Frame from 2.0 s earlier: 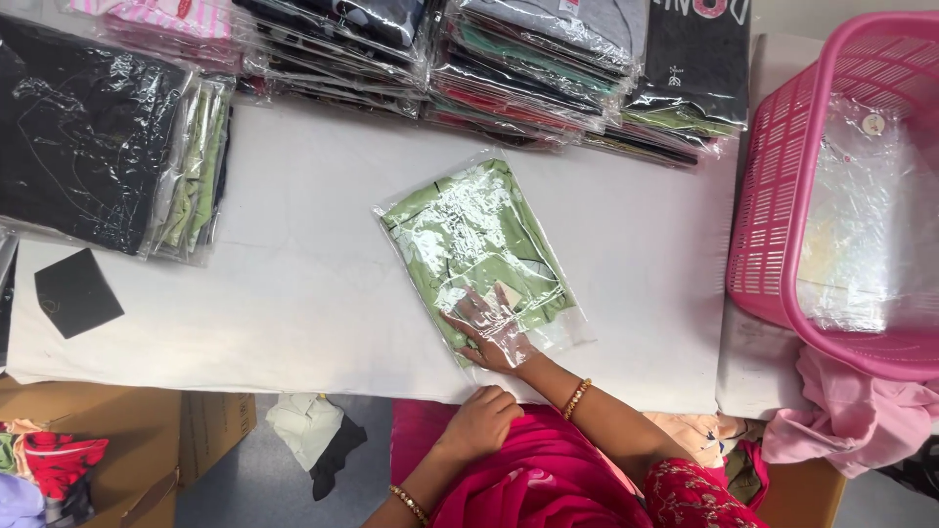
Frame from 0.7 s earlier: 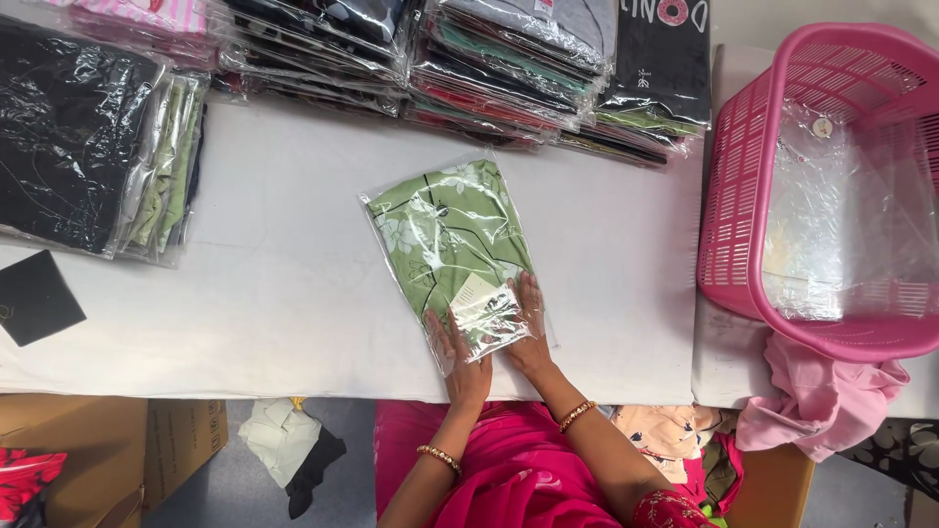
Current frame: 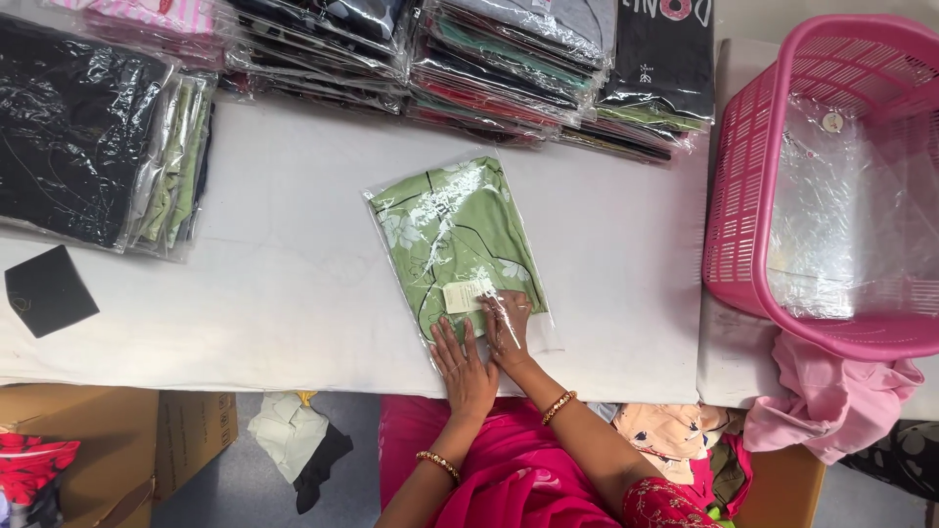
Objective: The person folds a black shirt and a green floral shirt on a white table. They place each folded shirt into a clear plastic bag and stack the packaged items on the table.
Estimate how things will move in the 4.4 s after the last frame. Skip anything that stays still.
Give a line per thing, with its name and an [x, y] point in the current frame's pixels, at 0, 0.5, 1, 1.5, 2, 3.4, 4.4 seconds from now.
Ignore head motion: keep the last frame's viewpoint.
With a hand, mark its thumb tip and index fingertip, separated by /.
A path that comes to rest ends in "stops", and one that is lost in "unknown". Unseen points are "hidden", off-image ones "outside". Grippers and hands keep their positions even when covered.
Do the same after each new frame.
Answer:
green floral shirt: [458, 252] [453, 255] [455, 255] [452, 254] [451, 256] [446, 247] [448, 236]
clear plastic bag: [461, 264] [456, 265] [458, 264] [455, 263] [455, 265] [448, 254] [450, 244]
left hand: [491, 360]/[461, 319] [490, 360]/[468, 321] [490, 356]/[467, 320] [491, 358]/[466, 321] [486, 348]/[468, 311] [499, 327]/[469, 291] [493, 332]/[470, 298]
right hand: [480, 309]/[476, 296] [480, 294]/[479, 281] [476, 315]/[469, 283] [497, 284]/[507, 265] [496, 326]/[500, 296] [457, 229]/[466, 194] [456, 197]/[472, 162]

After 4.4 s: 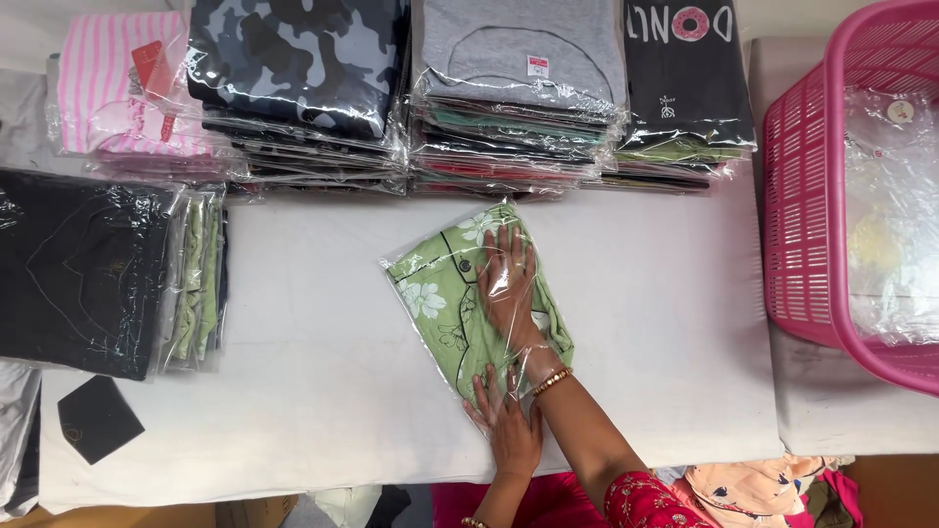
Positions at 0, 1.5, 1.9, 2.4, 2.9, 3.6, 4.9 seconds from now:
green floral shirt: [478, 305] [481, 322] [477, 302] [478, 302] [476, 309] [485, 329] [486, 323]
clear plastic bag: [481, 314] [487, 337] [483, 317] [481, 312] [477, 313] [485, 331] [486, 325]
left hand: [537, 400]/[509, 367] [493, 434]/[501, 394] [453, 405]/[440, 400] [457, 409]/[452, 412] [438, 411]/[436, 414] [460, 400]/[434, 377] [481, 296]/[467, 260]
right hand: [482, 264]/[494, 227] [582, 374]/[576, 361] [574, 351]/[584, 342] [571, 360]/[586, 369] [571, 361]/[581, 369] [554, 373]/[556, 342] [485, 280]/[492, 239]

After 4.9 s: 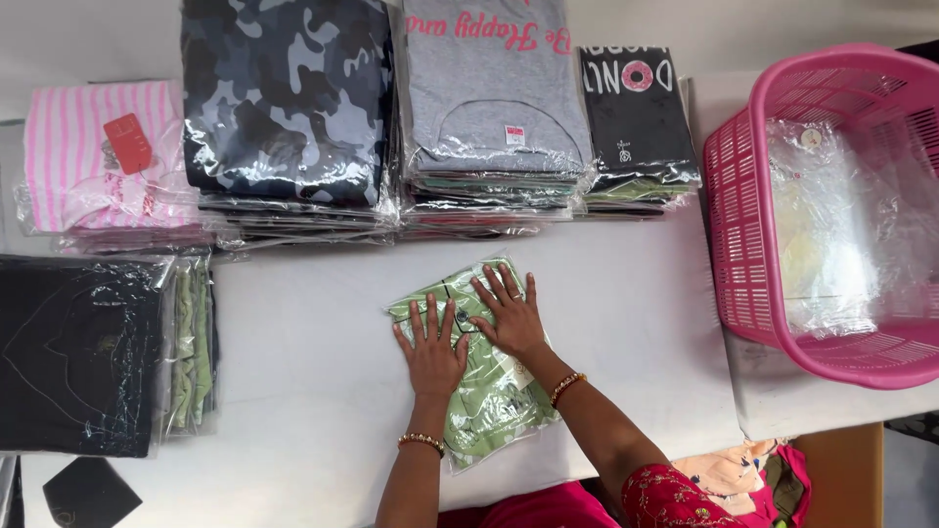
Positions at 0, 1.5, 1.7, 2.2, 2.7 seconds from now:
left hand: [466, 334]/[450, 300] [437, 455]/[429, 452] [437, 457]/[431, 452] [438, 455]/[441, 457] [437, 456]/[420, 443]
right hand: [470, 318]/[473, 278] [547, 393]/[547, 406] [547, 393]/[548, 405] [549, 391]/[548, 406] [548, 399]/[554, 384]

